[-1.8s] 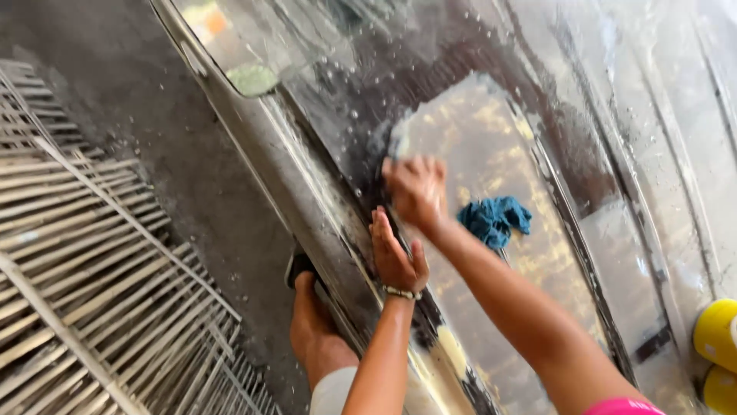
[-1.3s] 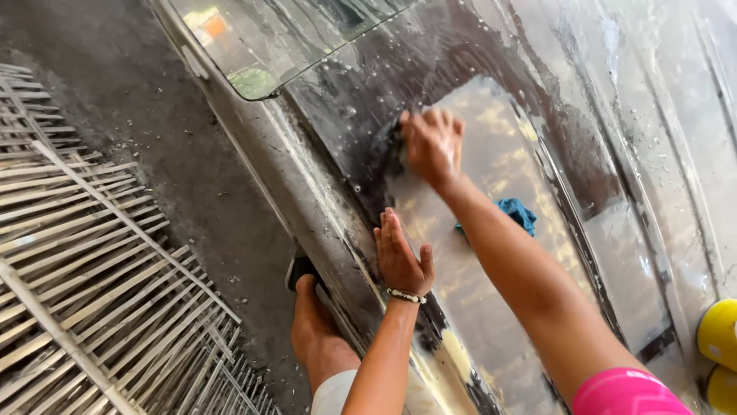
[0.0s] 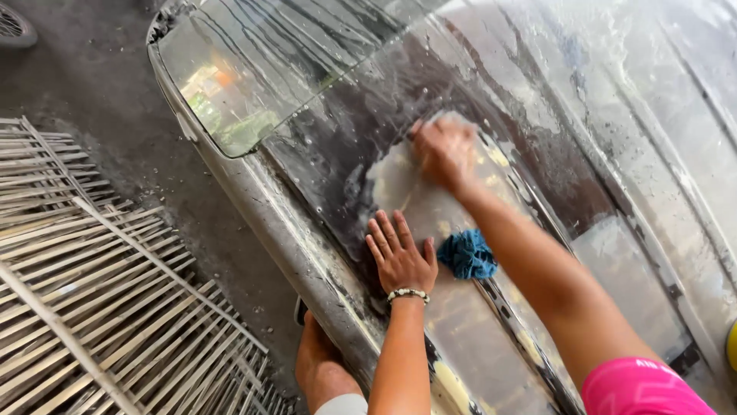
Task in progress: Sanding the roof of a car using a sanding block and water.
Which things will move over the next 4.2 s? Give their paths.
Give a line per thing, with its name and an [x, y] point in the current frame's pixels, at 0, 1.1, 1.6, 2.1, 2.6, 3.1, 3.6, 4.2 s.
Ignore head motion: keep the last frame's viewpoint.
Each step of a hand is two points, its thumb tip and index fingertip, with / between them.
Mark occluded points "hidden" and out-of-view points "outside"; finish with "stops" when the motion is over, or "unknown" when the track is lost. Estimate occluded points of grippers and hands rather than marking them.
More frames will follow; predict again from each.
small black sanding block: [419, 137] [440, 107] [406, 143] [395, 138] [400, 137] [396, 141] [424, 138] [425, 144]
right hand: [427, 140]/[418, 132] [442, 110]/[441, 105] [416, 148]/[410, 139] [400, 142]/[396, 131] [407, 138]/[400, 131] [400, 148]/[397, 138] [430, 141]/[427, 132] [432, 142]/[429, 136]

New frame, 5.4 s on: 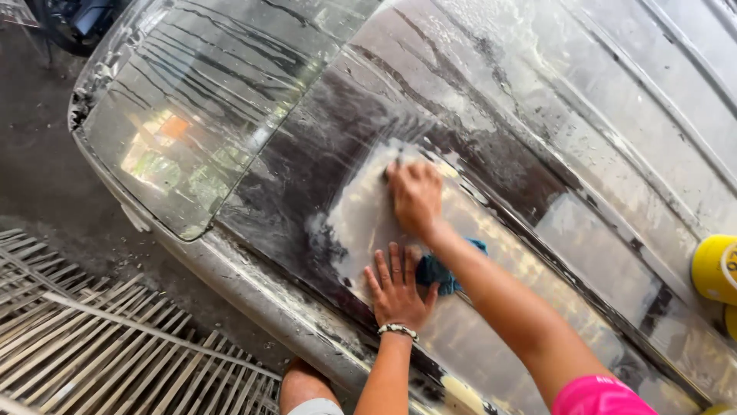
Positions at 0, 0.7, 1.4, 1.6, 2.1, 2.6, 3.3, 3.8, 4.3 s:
small black sanding block: [391, 174] [419, 186] [416, 196] [474, 179] [463, 169] [445, 138] [439, 142] [451, 195] [449, 180]
left hand: [436, 282]/[406, 246] [442, 275]/[411, 239] [446, 271]/[417, 234] [447, 271]/[418, 236] [447, 271]/[420, 235] [447, 271]/[419, 236] [452, 268]/[423, 232] stops
right hand: [394, 181]/[390, 170] [418, 194]/[413, 181] [419, 209]/[414, 197] [465, 185]/[469, 170] [460, 173]/[461, 167] [443, 154]/[443, 148] [444, 165]/[433, 157] [456, 198]/[451, 183] [453, 182]/[449, 164]

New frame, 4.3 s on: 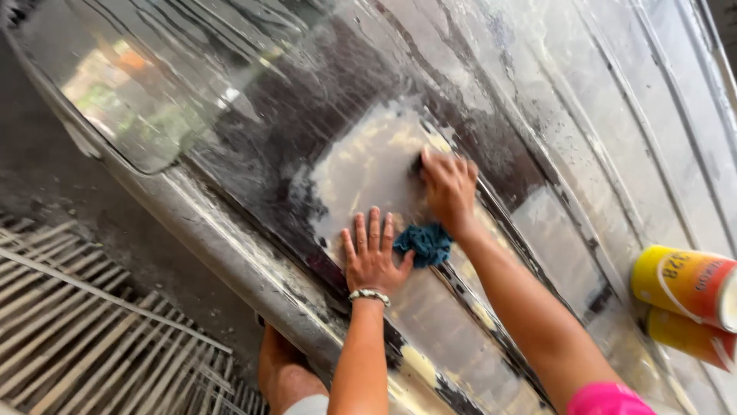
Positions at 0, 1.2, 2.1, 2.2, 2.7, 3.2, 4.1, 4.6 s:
small black sanding block: [421, 164] [372, 155] [363, 139] [354, 149] [337, 219] [334, 162] [342, 232] [376, 289]
left hand: [410, 250]/[388, 212] [411, 248]/[373, 207] [368, 249]/[327, 224] [358, 245]/[319, 220] [363, 255]/[310, 229] [365, 269]/[306, 235] [317, 260]/[301, 215] [331, 260]/[307, 217]
right hand: [424, 167]/[424, 147] [375, 167]/[377, 145] [364, 146]/[365, 130] [358, 158]/[357, 138] [344, 213]/[338, 198] [335, 187]/[332, 173] [344, 243]/[342, 223] [377, 297]/[376, 281]

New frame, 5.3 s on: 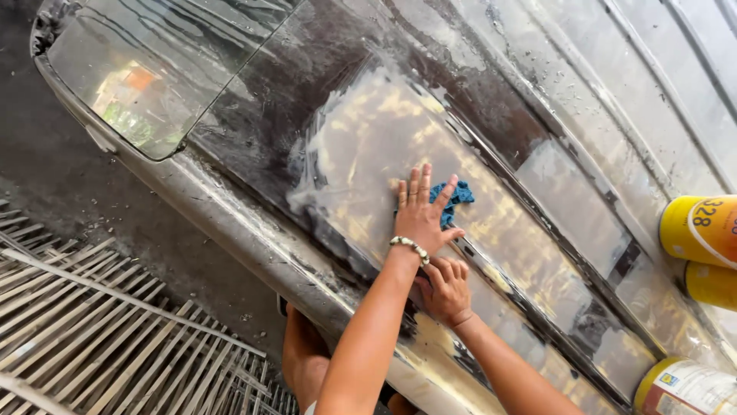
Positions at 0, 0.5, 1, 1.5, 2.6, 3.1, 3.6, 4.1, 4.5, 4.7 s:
small black sanding block: [424, 272] [421, 237] [440, 195] [458, 234] [462, 224] [490, 232] [495, 239] [490, 239] stops
blue rag: [450, 199] [492, 228] [470, 226] [438, 223] [390, 159] [436, 166] [506, 205] [474, 157] [394, 83] [475, 151]
left hand: [459, 224]/[443, 176] [486, 231]/[485, 219] [472, 235]/[463, 219] [419, 226]/[414, 201] [379, 184]/[375, 157] [425, 183]/[427, 164] [488, 217]/[500, 198] [458, 165]/[467, 143] [411, 117]/[404, 91] [474, 196]/[461, 144]
right hand: [419, 279]/[423, 263] [419, 248]/[422, 234] [440, 216]/[448, 197] [453, 239]/[460, 222] [457, 235]/[465, 219] [485, 242]/[496, 228] stops

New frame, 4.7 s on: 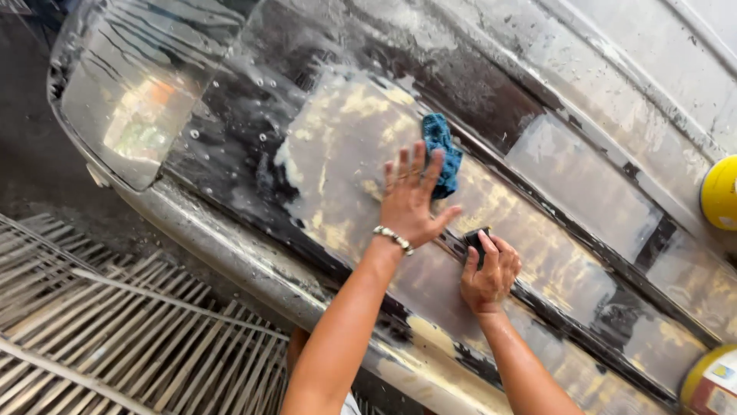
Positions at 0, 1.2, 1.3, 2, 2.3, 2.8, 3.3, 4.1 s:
small black sanding block: [477, 241] [413, 218] [413, 218] [406, 213] [410, 218] [401, 204] [402, 202] [392, 194]
left hand: [452, 202]/[430, 147] [371, 205]/[362, 174] [373, 205]/[362, 174] [375, 205]/[365, 175] [373, 202]/[363, 172] [371, 205]/[362, 174] [370, 206]/[362, 176] [373, 206]/[373, 177]
right hand: [471, 249]/[482, 234] [424, 229]/[401, 210] [420, 225]/[397, 207] [411, 226]/[395, 210] [412, 226]/[397, 209] [410, 218]/[394, 201] [398, 217]/[388, 199] [395, 210]/[386, 191]

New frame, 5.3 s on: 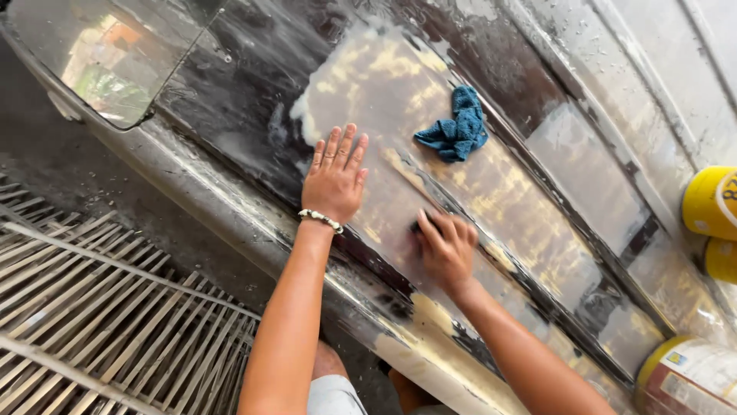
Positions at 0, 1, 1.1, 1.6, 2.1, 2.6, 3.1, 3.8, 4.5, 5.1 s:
small black sanding block: [423, 226] [430, 200] [405, 162] [406, 165] [433, 191] [448, 210] [430, 188] [450, 212] [488, 249] [418, 216]
left hand: [366, 169]/[365, 133] [360, 168]/[360, 134] [362, 168]/[363, 134] [360, 168]/[361, 135] [363, 169]/[364, 137] [367, 172]/[367, 138] [368, 174]/[370, 141] [368, 175]/[366, 141] [412, 198]/[389, 162] [381, 176]/[364, 140]
right hand: [416, 229]/[417, 210] [422, 204]/[427, 190] [401, 177]/[401, 169] [407, 181]/[404, 175] [417, 195]/[415, 186] [434, 212]/[428, 204] [424, 202]/[421, 197] [433, 211]/[430, 206] [475, 259]/[478, 249] [412, 229]/[411, 208]

